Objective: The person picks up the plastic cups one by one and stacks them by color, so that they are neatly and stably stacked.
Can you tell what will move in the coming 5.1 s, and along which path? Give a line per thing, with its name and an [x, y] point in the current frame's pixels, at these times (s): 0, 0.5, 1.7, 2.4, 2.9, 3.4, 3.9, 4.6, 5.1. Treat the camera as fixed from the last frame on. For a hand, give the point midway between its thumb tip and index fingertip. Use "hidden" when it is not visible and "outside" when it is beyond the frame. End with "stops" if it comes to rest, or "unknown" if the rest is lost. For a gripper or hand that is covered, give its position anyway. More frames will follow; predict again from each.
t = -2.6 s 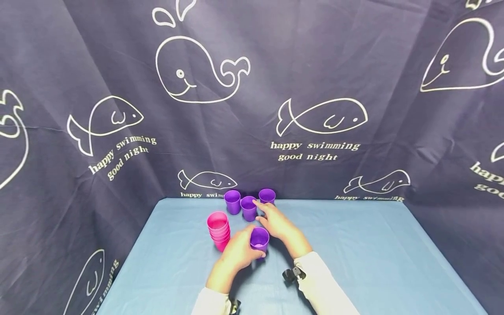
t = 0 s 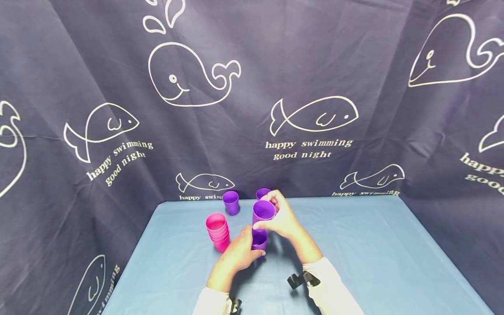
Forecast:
purple plastic cup: [263, 215] [263, 222] [259, 231] [257, 233] stops
right hand: [264, 215] [264, 221] [261, 233] [260, 236] [259, 237] [267, 221] [272, 201] [271, 205] [272, 208]

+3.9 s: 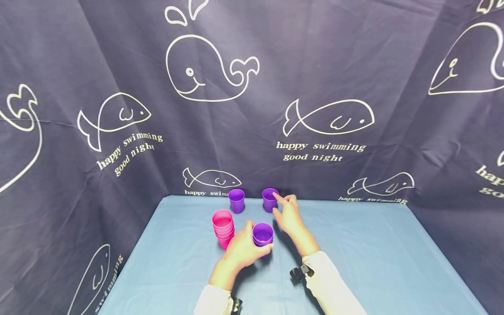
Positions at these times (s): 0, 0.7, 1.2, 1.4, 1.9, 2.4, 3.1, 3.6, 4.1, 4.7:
purple plastic cup: [270, 199] [275, 200] [276, 202] [276, 205] [279, 209] [281, 208] [278, 204] [275, 209] [271, 215] [268, 220]
right hand: [279, 201] [278, 206] [279, 208] [278, 203] [274, 209] [278, 204] [292, 194] [286, 197] [278, 202] [268, 211]

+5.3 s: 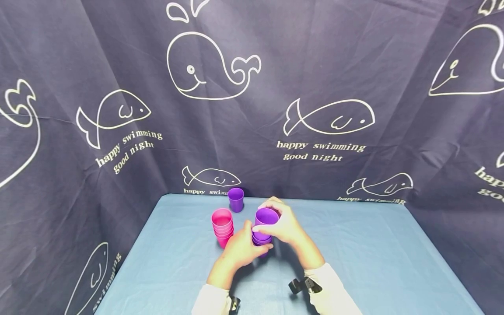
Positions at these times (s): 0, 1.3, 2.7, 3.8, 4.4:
right hand: [261, 220] [258, 237] [266, 201] [250, 202] [248, 208]

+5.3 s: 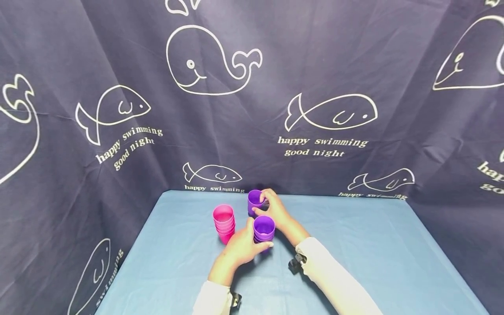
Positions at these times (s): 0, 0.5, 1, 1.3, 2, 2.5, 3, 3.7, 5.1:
purple plastic cup: [256, 202] [266, 205] [270, 204] [272, 204] [278, 200] [284, 199] [279, 202] [273, 210] [267, 219]
right hand: [261, 207] [266, 205] [271, 203] [273, 203] [281, 198] [291, 192] [286, 195] [277, 203] [269, 216]

